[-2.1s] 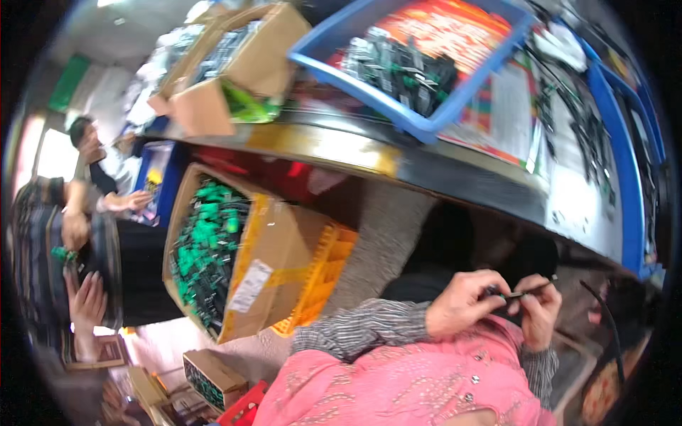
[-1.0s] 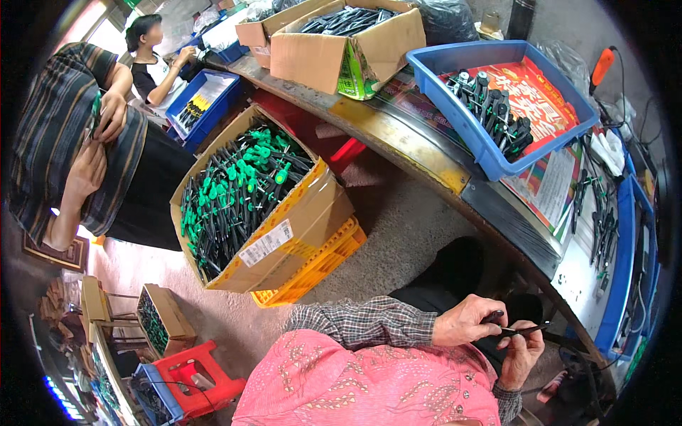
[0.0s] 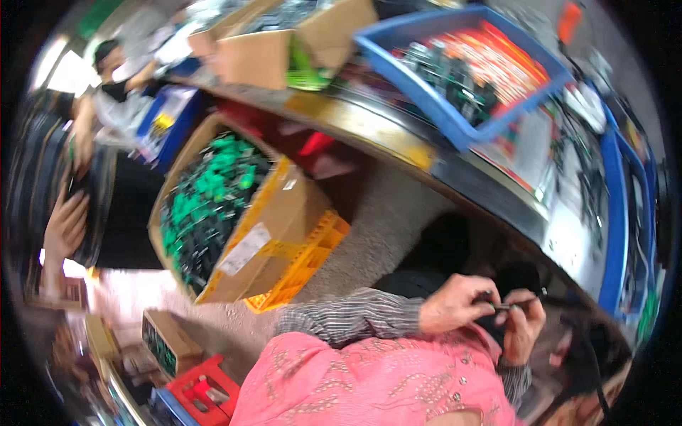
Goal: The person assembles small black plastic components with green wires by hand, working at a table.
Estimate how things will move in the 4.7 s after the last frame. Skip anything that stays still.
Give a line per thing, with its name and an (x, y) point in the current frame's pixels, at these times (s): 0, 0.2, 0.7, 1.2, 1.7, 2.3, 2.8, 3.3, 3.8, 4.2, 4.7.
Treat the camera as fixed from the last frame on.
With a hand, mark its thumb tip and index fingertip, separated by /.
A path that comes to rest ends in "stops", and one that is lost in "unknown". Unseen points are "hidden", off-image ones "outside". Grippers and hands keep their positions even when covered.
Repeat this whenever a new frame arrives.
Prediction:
black plastic compass leg with metal rod and green wheel: (484, 298) (471, 291) (478, 296) (483, 292) (483, 292) (485, 297) (481, 319) (474, 320) (475, 312) (476, 297) (472, 279)
black plastic compass leg: (522, 302) (515, 296) (526, 301) (528, 299) (527, 299) (520, 300) (511, 291) (506, 293) (504, 298) (507, 293) (506, 282)
left hand: (490, 310)/(493, 305) (482, 302)/(489, 295) (489, 309)/(497, 300) (493, 306)/(501, 297) (495, 304)/(502, 296) (494, 306)/(501, 298) (483, 310)/(499, 302) (477, 313)/(494, 304) (478, 305)/(497, 299) (483, 297)/(497, 288) (489, 290)/(498, 276)
right hand: (514, 307)/(513, 302) (508, 301)/(509, 292) (516, 307)/(518, 296) (519, 305)/(520, 295) (518, 303)/(518, 295) (513, 304)/(513, 296) (507, 303)/(504, 296) (507, 300)/(513, 278) (511, 294)/(504, 284) (508, 295)/(501, 285) (505, 293)/(501, 289)

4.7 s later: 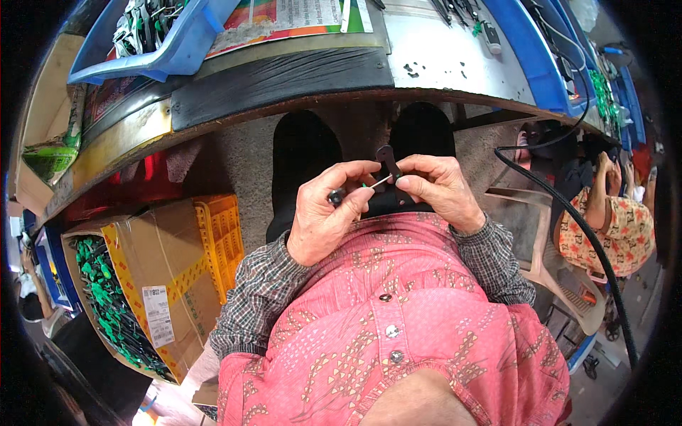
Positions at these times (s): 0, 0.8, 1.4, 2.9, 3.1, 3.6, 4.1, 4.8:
black plastic compass leg with metal rod and green wheel: (338, 197) (334, 191) (336, 185) (346, 197) (351, 208) (354, 210) (359, 213) (366, 211)
black plastic compass leg: (392, 166) (386, 156) (375, 137) (408, 185) (396, 185) (400, 176) (410, 185) (422, 182)
left hand: (369, 196)/(372, 169) (363, 188)/(361, 136) (368, 181)/(359, 130) (371, 207)/(380, 189) (374, 213)/(384, 198) stops
right hand: (400, 181)/(392, 177) (388, 180)/(388, 162) (361, 216)/(387, 132) (410, 177)/(391, 174) (404, 187)/(389, 177) (405, 194)/(396, 184) (407, 198)/(402, 186) (414, 194)/(410, 183)

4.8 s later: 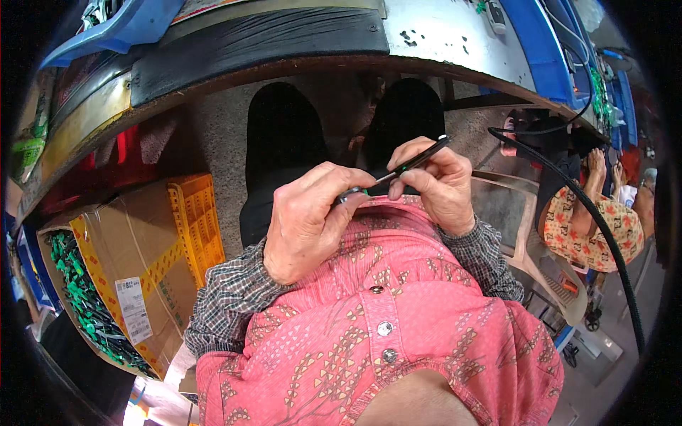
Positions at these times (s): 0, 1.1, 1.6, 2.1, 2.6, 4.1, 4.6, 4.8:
black plastic compass leg: (413, 163) (423, 166) (421, 165) (423, 167) (410, 180) (421, 164) stops

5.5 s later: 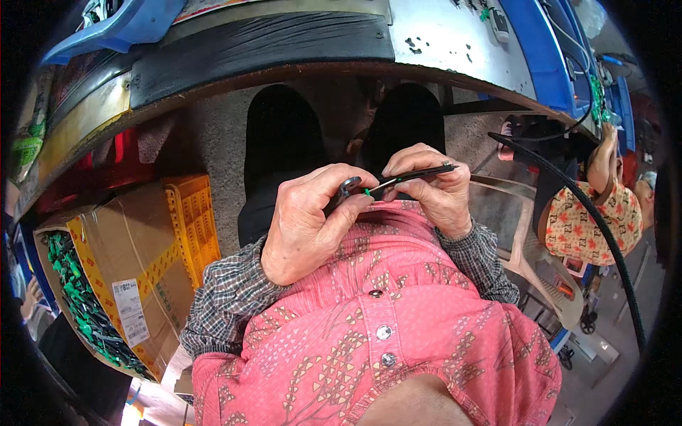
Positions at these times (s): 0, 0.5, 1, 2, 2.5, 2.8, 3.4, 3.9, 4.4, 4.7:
black plastic compass leg with metal rod and green wheel: (347, 190) (337, 192) (92, 95) (63, 74) (64, 65) (63, 67) (56, 67) (77, 151) (109, 184) (118, 177)
black plastic compass leg: (419, 174) (406, 169) (393, 157) (380, 151) (382, 149) (385, 148) (382, 147) (384, 148) (380, 152) (382, 144)
left hand: (362, 197)/(371, 184) (351, 197)/(359, 179) (119, 71)/(92, 35) unknown
right hand: (400, 183)/(394, 170) (400, 176)/(395, 168) (389, 170)/(385, 162) (379, 163)/(376, 157) (379, 164)/(375, 155) (380, 162)/(376, 155) (378, 163)/(374, 156) (380, 162)/(376, 155) (378, 166)/(373, 157) (381, 158)/(374, 151)

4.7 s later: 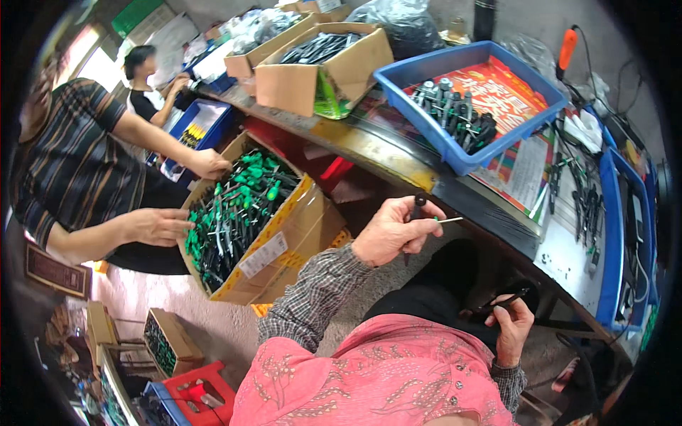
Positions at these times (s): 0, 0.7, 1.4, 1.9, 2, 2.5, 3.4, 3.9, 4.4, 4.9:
black plastic compass leg with metal rod and green wheel: (416, 217) (405, 227) (424, 249) (456, 284) (459, 290) (467, 300) (477, 301) (475, 303) (475, 307) (474, 315)
black plastic compass leg: (503, 301) (501, 293) (498, 300) (516, 303) (518, 306) (521, 312) (519, 316) (516, 317) (514, 319) (507, 315)
left hand: (434, 224)/(440, 217) (425, 234)/(431, 227) (438, 265)/(445, 257) (469, 300)/(474, 292) (473, 306)/(477, 298) (477, 316)/(483, 307) (486, 316)/(491, 308) (484, 317)/(488, 311) (481, 319)/(488, 311) (473, 321)/(488, 312)
right hand: (498, 308)/(498, 303) (496, 299)/(494, 297) (491, 307)/(492, 302) (505, 311)/(505, 301) (506, 312)/(506, 303) (507, 318)/(506, 308) (505, 319)/(507, 310) (503, 320)/(504, 310) (501, 320)/(503, 311) (496, 322)/(497, 315)

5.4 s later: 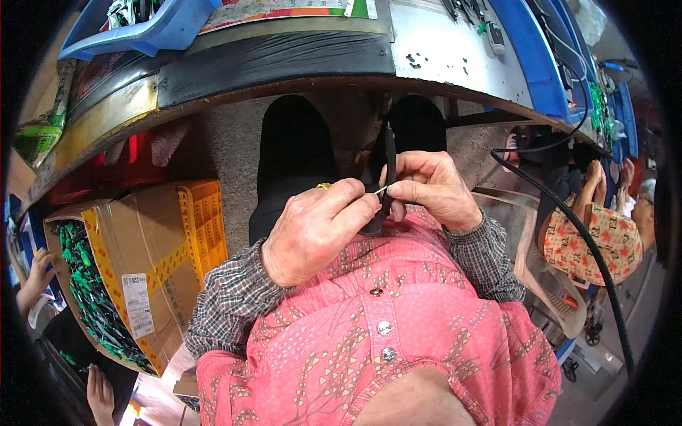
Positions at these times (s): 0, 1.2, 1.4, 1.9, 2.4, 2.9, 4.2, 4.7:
black plastic compass leg with metal rod and green wheel: (371, 226) (365, 221) (358, 206) (337, 182) (324, 170) (317, 174) (336, 191) (332, 195)
black plastic compass leg: (390, 168) (383, 182) (384, 184) (374, 162) (369, 152) (363, 143) (351, 124) (344, 130)
left hand: (351, 221)/(370, 202) (351, 219)/(367, 200) (345, 206)/(363, 190) (348, 190)/(356, 173) (344, 174)/(353, 151) (342, 176)/(346, 129) (339, 151)/(331, 98) (308, 130)/(325, 106)
right hand: (390, 189)/(386, 186) (386, 182)/(379, 160) (388, 173)/(378, 163) (384, 172)/(376, 168) (379, 164)/(373, 163) (367, 169)/(372, 142) (352, 199)/(367, 124) (349, 205)/(359, 131)

